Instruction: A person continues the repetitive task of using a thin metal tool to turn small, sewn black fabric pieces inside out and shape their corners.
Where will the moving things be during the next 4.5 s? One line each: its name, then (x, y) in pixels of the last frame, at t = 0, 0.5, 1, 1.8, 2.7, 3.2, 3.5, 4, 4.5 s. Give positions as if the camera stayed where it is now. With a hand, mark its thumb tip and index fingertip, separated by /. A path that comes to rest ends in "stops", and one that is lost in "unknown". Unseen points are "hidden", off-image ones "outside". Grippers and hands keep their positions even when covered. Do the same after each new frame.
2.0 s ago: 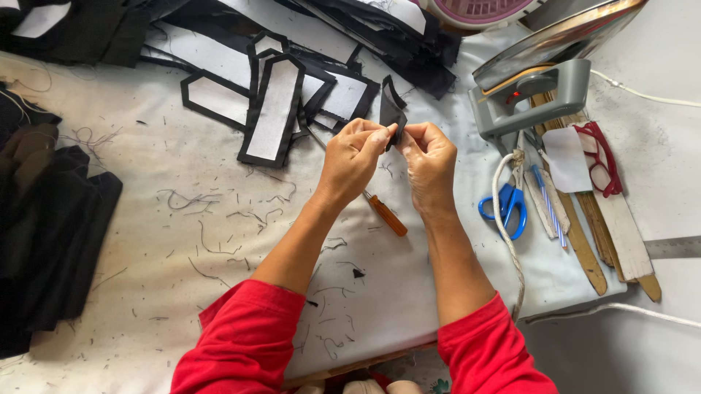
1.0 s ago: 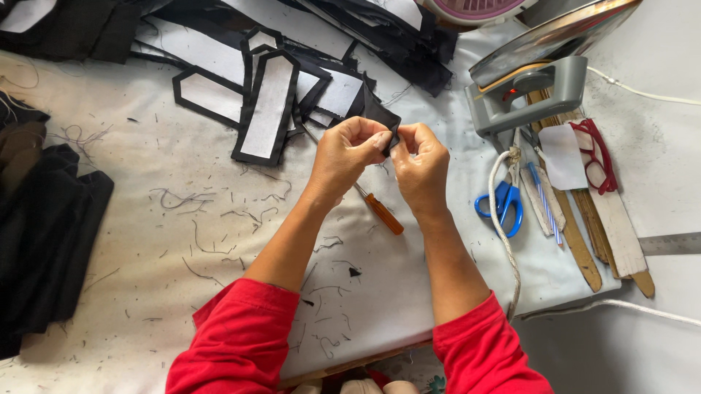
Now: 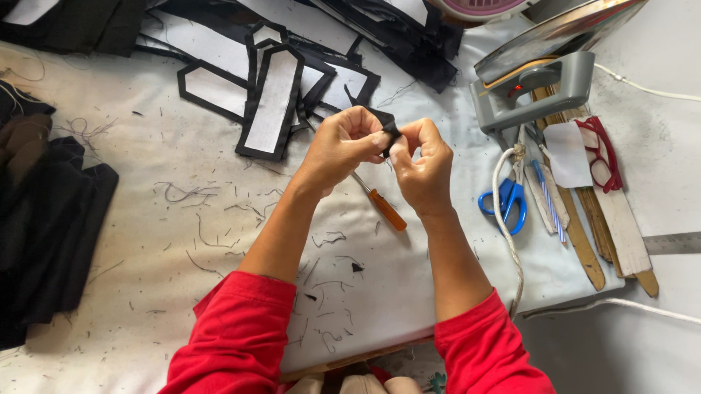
black sewn fabric tab: (382, 124) (374, 105) (377, 109) (348, 115) (251, 74) (257, 65) (266, 64) (337, 19) (316, 47)
orange-handled screwdriver: (371, 194) (371, 194) (371, 194) (371, 194) (340, 149) (350, 150) (354, 152) (371, 130) (379, 162)
left hand: (391, 143)/(384, 141) (373, 133)/(378, 122) (390, 138)/(392, 137) (408, 141)/(396, 136) (285, 71)/(290, 86) (303, 75)/(299, 92) (314, 83)/(309, 93) (410, 132)/(405, 132) (400, 122)/(399, 155)
right hand: (400, 143)/(397, 146) (389, 141)/(393, 137) (408, 142)/(409, 144) (394, 139)/(405, 143) (349, 169)/(335, 157) (360, 168)/(346, 157) (361, 168)/(349, 161) (375, 151)/(364, 148) (486, 111)/(449, 64)

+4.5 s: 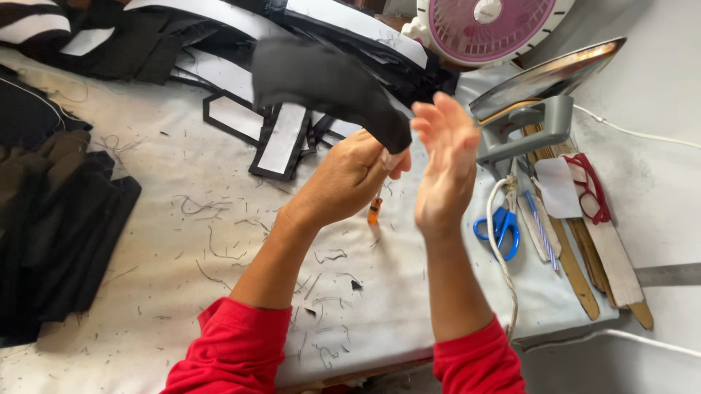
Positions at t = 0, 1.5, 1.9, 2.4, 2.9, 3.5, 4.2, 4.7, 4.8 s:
black sewn fabric tab: (329, 88) (463, 209) (424, 162) (447, 210) (372, 147) (468, 113) (469, 169) (456, 161) (475, 177)
orange-handled screwdriver: (380, 186) hidden (393, 207) (393, 207) (393, 207) hidden hidden hidden hidden
left hand: (399, 152)/(398, 181) (441, 199)/(444, 193) (412, 181)/(423, 122) (423, 266)/(451, 127) (422, 172)/(421, 159) (424, 170)/(418, 185) (434, 179)/(447, 165) (427, 175)/(429, 156) (440, 195)/(443, 183)
right hand: (474, 146)/(443, 105) (503, 199)/(463, 181) (475, 183)/(478, 174) (449, 185)/(460, 170) (432, 183)/(433, 180) (471, 171)/(477, 137) (455, 196)/(447, 156) (519, 228)/(491, 153) (482, 195)/(470, 143)

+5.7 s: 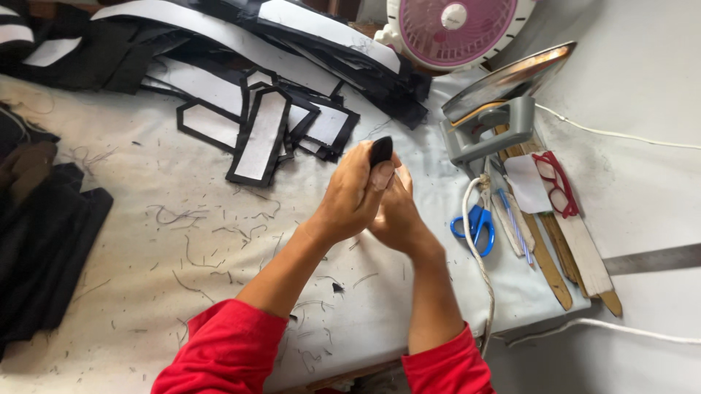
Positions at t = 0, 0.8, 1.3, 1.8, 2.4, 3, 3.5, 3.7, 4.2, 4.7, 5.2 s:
black sewn fabric tab: (381, 153) (385, 151) (264, 122) (294, 129) (309, 137) (316, 132) (308, 129) (295, 123) (309, 135) (317, 138) (327, 152)
orange-handled screwdriver: hidden (353, 214) (326, 193) (332, 185) (342, 194) (348, 194) (347, 192) (346, 189) (350, 195) (350, 198) (362, 201)
left hand: (391, 170)/(399, 167) (344, 190)/(342, 126) (279, 121)/(287, 110) (279, 108)/(283, 105) (310, 114)/(306, 120) (321, 112)/(315, 119) (294, 104)/(300, 111) (267, 98)/(283, 96) (302, 103)/(301, 105) (317, 114)/(316, 117) (328, 133)/(326, 131)
right hand: (360, 210)/(363, 170) (362, 186)/(354, 188) (326, 202)/(328, 188) (341, 193)/(343, 189) (352, 193)/(349, 197) (362, 188)/(356, 190) (362, 188)/(359, 190) (362, 189)/(360, 193) (368, 190)/(367, 193) (373, 193)/(363, 205) (382, 195)/(382, 199)

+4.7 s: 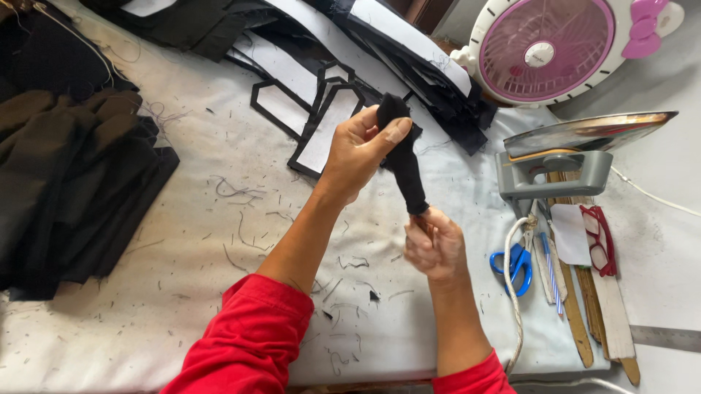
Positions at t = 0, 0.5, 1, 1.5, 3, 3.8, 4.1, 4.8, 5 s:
black sewn fabric tab: (402, 153) (409, 169) (409, 150) (402, 147) (445, 182) (457, 201) (441, 206) (443, 170) (417, 158)
orange-handled screwdriver: (419, 218) (438, 224) (434, 218) (425, 213) stops
left hand: (410, 130)/(407, 132) (417, 151)/(413, 148) (410, 125)/(407, 129) (391, 112)/(402, 127) (388, 142)/(389, 134) (431, 197)/(455, 191) (444, 214)/(450, 203) (447, 151)/(455, 193) (432, 152)/(449, 161)
right hand: (428, 215)/(417, 225) (441, 220)/(439, 223) (438, 211)/(434, 214) (430, 208)/(428, 212) (507, 194)/(497, 201) (494, 189)/(465, 189) (461, 208)/(461, 189) (467, 196)/(469, 193) (470, 202)/(467, 189)

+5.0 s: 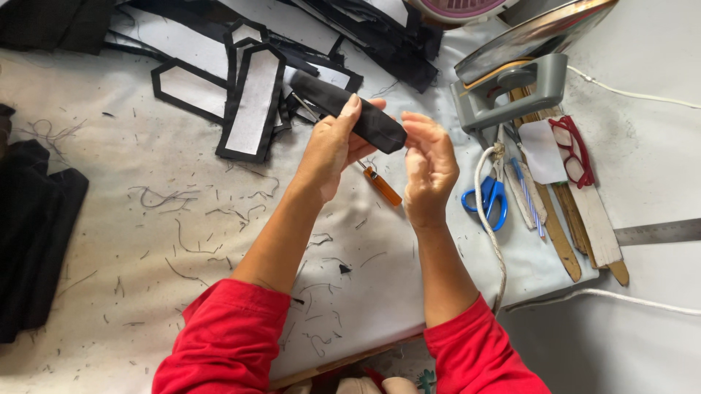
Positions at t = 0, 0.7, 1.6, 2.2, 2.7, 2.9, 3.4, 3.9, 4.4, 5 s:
black sewn fabric tab: (348, 112) (324, 95) (280, 79) (303, 85) (315, 96) (259, 84) (319, 89) (331, 117) hidden hidden
left hand: (360, 101)/(386, 106) (354, 104)/(367, 95) (312, 82)/(330, 85) (337, 93)/(348, 98) (346, 104)/(354, 110) (289, 87)/(301, 95) (354, 100)/(364, 101) (292, 73)/(293, 76) outside (233, 126)/(214, 110)
right hand: (414, 147)/(407, 134) (423, 135)/(411, 144) (405, 153)/(388, 156) (372, 157)/(365, 160) (410, 148)/(407, 162) (410, 153)/(414, 167) (386, 145)/(383, 122) (379, 152)/(381, 164) (384, 133)/(379, 153) (364, 167)/(368, 160)

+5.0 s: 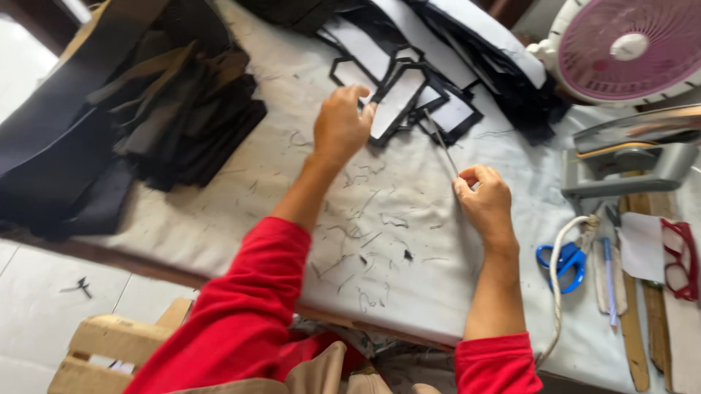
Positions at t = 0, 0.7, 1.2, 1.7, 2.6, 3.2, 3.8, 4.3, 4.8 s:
orange-handled screwdriver: (459, 178) (487, 168) (485, 150) (491, 148) (509, 141) stops
black fabric tab with white interfacing: (395, 103) (437, 114) (334, 53) (483, 116) (475, 137) (479, 118) (462, 96) (473, 103) (461, 130)
black fabric tab with white interfacing: hidden (453, 110) (335, 72) (351, 70) stops
left hand: (372, 115)/(364, 99) (414, 112)/(417, 110) (378, 78)/(377, 65) (435, 116)/(440, 110) (455, 156)/(473, 150) (469, 149)/(472, 138) (468, 157)/(476, 143) (453, 141)/(463, 131) (461, 159)/(458, 160)
right hand: (456, 188)/(462, 184) (491, 167)/(499, 165) (476, 165)/(478, 163) (527, 164)/(499, 148) (488, 157)/(476, 144) (477, 154)/(484, 155) (466, 159)/(472, 147) (467, 156)/(472, 151) (457, 165)/(460, 170)

